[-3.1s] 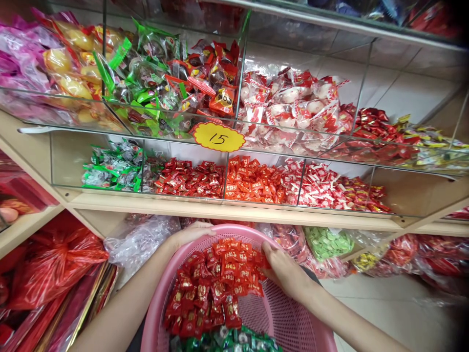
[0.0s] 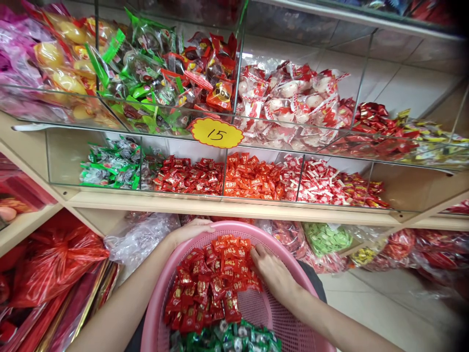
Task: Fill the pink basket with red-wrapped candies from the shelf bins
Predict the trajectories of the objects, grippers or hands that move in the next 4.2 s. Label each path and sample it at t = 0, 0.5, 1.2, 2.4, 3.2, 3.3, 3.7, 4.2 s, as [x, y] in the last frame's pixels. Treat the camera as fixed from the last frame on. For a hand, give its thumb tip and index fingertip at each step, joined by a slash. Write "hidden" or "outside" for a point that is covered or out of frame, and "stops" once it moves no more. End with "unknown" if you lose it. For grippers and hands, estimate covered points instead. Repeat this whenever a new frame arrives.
handful of orange-red wrapped candies: hidden hidden hidden [259, 169] [257, 171] [261, 174] [256, 242] hidden

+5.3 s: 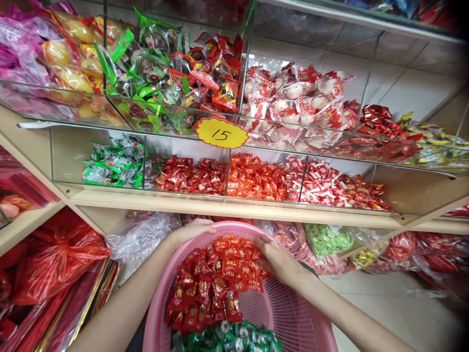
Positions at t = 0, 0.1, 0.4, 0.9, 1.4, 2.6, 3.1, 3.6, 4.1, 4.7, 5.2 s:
pink plastic basket: [240, 297] [240, 297] [239, 297] [239, 299] [239, 301] [238, 301] [237, 298] [237, 292] [236, 287] [235, 284] [236, 283]
handful of orange-red wrapped candies: [260, 253] [259, 252] [261, 252] [271, 270] [268, 282] [266, 290] stops
right hand: [263, 259]/[254, 249] [262, 257]/[254, 247] [263, 255]/[257, 247] [278, 275]/[269, 259] [275, 290]/[270, 282] [282, 304]/[275, 310] [271, 205]/[267, 209] [266, 182]/[272, 179] [267, 177]/[266, 179] [259, 182]/[260, 175] [255, 186]/[258, 180]

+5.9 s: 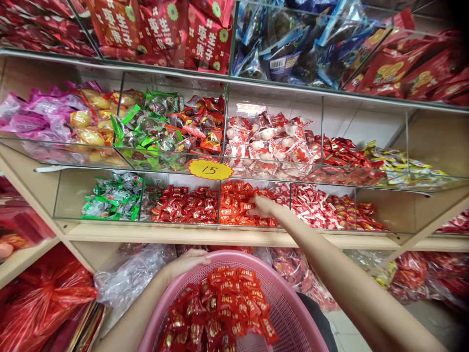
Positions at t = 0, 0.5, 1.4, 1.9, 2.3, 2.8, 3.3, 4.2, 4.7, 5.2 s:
pink plastic basket: [234, 323] [233, 324] [233, 323] [232, 326] [233, 327] [233, 337] stops
handful of orange-red wrapped candies: hidden hidden hidden hidden [251, 209] [255, 206] [232, 273] [235, 265] [236, 268] [238, 277]
right hand: [248, 214]/[250, 208] [253, 216]/[254, 210] [257, 217]/[251, 210] [250, 217]/[249, 210] [252, 217]/[251, 213] [252, 217]/[256, 216] [232, 289]/[230, 276] [242, 273]/[237, 263] [243, 272]/[238, 267] [247, 286]/[242, 275]

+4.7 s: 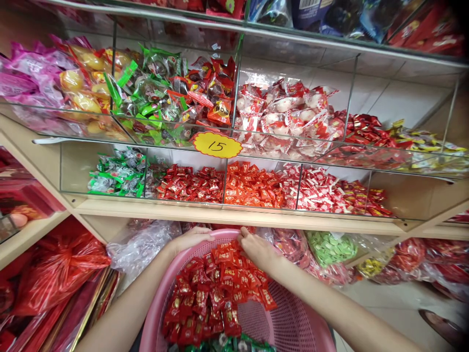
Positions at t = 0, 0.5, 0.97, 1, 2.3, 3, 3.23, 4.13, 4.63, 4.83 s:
handful of orange-red wrapped candies: [239, 244] [241, 253] [239, 257] [240, 257] [239, 251] stops
right hand: [246, 248]/[241, 244] [250, 261]/[245, 251] [250, 268]/[241, 249] [252, 270]/[242, 250] [240, 180]/[246, 184] [239, 181]/[244, 187] [239, 177]/[245, 183] [230, 186]/[238, 181] [232, 184]/[239, 178] [232, 184]/[241, 177]

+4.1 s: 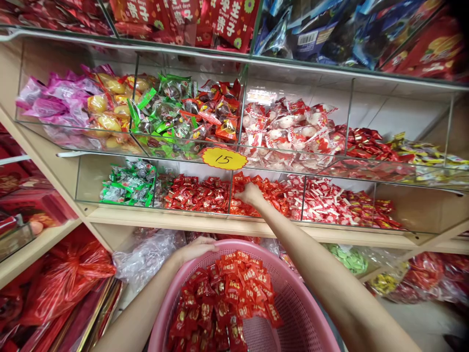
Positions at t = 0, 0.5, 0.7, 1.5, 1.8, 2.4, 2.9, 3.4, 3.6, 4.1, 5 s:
pink plastic basket: [243, 313] [244, 313] [243, 312] [243, 313] [244, 314] [244, 316] [244, 317] [245, 319] [244, 319] [246, 321] [245, 323]
handful of orange-red wrapped candies: hidden hidden hidden hidden hidden hidden hidden [238, 194] [243, 197] [263, 206] [268, 250]
right hand: [235, 196]/[243, 191] [237, 194]/[244, 188] [237, 194]/[246, 187] [242, 199]/[245, 197] [241, 206]/[238, 199] [239, 204]/[237, 195] [239, 205]/[235, 196] [240, 205]/[237, 198] [243, 203]/[241, 196] [258, 210]/[259, 208] [263, 258]/[261, 252]

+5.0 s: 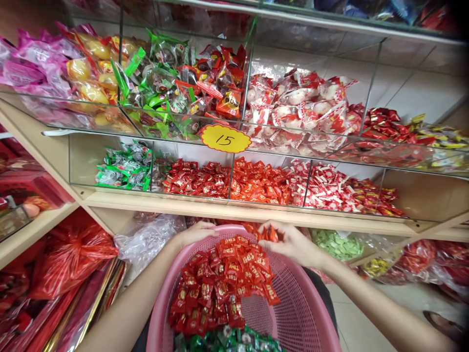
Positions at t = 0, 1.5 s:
handful of orange-red wrapped candies: [268, 235] [262, 246]
right hand: [263, 242]/[261, 236] [266, 252]/[253, 240]

